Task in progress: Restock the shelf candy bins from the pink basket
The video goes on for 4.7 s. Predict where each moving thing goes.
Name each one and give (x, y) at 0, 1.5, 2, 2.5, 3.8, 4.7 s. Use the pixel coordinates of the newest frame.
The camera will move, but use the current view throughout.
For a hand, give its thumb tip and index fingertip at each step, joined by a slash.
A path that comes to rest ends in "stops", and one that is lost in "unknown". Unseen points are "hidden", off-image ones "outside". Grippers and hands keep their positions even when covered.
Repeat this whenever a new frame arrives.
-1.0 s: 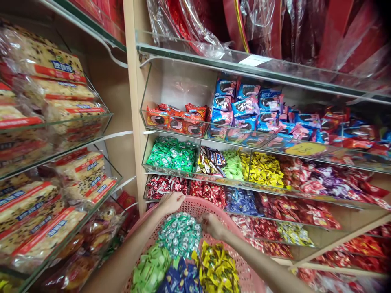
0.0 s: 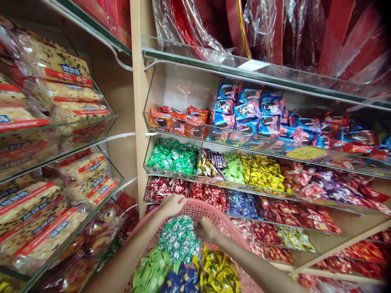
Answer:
pink perforated basket: (188, 254) (188, 241) (190, 248) (190, 256) (198, 252) (194, 250)
left hand: (186, 199)/(182, 204) (180, 198)/(178, 203) (182, 197)/(180, 202) (186, 198)/(184, 203) (197, 205)/(194, 210) (197, 209)/(198, 206)
right hand: (199, 233)/(195, 231) (186, 154)/(185, 156) (190, 190)/(190, 192) (203, 227)/(202, 230) (224, 219)/(223, 210) (220, 209)/(221, 216)

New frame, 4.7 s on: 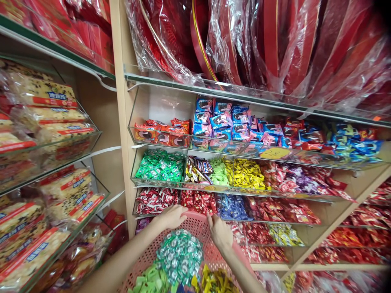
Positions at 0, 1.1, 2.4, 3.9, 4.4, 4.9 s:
pink perforated basket: (186, 260) (186, 263) (177, 274) (180, 262) (173, 257) (170, 252)
left hand: (187, 216)/(188, 214) (171, 165)/(172, 167) (189, 216)/(188, 214) (181, 209)/(181, 210) (175, 207)/(171, 214) (173, 207)/(169, 214)
right hand: (209, 214)/(212, 221) (214, 217)/(216, 225) (207, 210)/(208, 218) (198, 210)/(200, 217) (175, 182)/(174, 185) (163, 178)/(164, 172)

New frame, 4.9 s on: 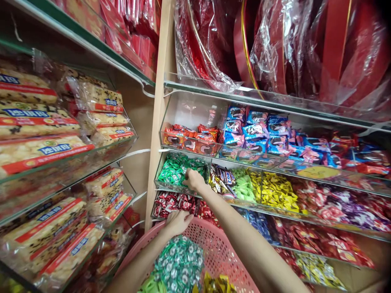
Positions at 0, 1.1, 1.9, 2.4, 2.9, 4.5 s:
pink perforated basket: (188, 264) (190, 271) (191, 276) (192, 276) stops
green and silver wrapped candy: hidden (201, 214) (192, 217) (192, 219) (193, 225) hidden
right hand: (185, 183)/(186, 177) (200, 216)/(202, 216) (195, 220)/(194, 215) (195, 223)/(194, 217) (193, 230)/(191, 218) (199, 249)/(192, 238)

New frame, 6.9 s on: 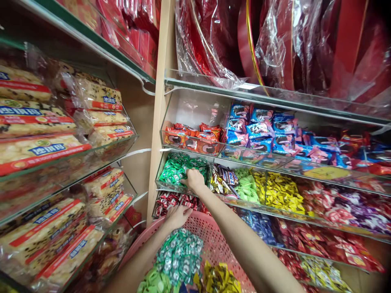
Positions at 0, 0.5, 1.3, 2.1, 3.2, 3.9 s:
pink perforated basket: (189, 260) (193, 264) hidden (195, 279) (194, 271) (195, 267)
right hand: (182, 180)/(187, 176) (188, 172)/(187, 176) (201, 208)/(198, 207) (200, 234)/(199, 234) (199, 231)/(195, 228) (193, 184)/(191, 182)

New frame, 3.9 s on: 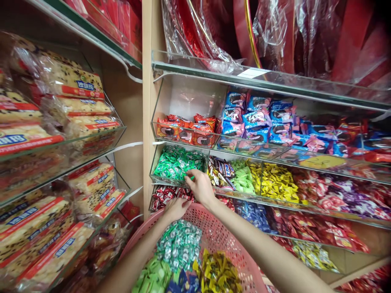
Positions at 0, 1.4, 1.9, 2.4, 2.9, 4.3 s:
pink perforated basket: (191, 256) (190, 258) (192, 263) (191, 268) (191, 270) (191, 255)
green and silver wrapped candy: hidden (188, 184) (193, 208) hidden hidden hidden
right hand: (188, 177)/(185, 176) (193, 181)/(189, 181) (201, 215)/(198, 213) (199, 241)/(198, 238) (194, 245)/(194, 238) (188, 165)/(191, 167)

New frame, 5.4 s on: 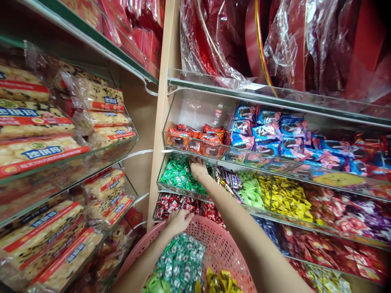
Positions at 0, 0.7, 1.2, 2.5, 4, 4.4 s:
pink perforated basket: (188, 261) (191, 278) (193, 286) (193, 281) (189, 271) (194, 277)
right hand: (194, 166)/(190, 160) (215, 243)/(198, 227) (214, 258)/(195, 240) (200, 241)/(196, 236) (195, 188)/(194, 175) (210, 218)/(204, 215)

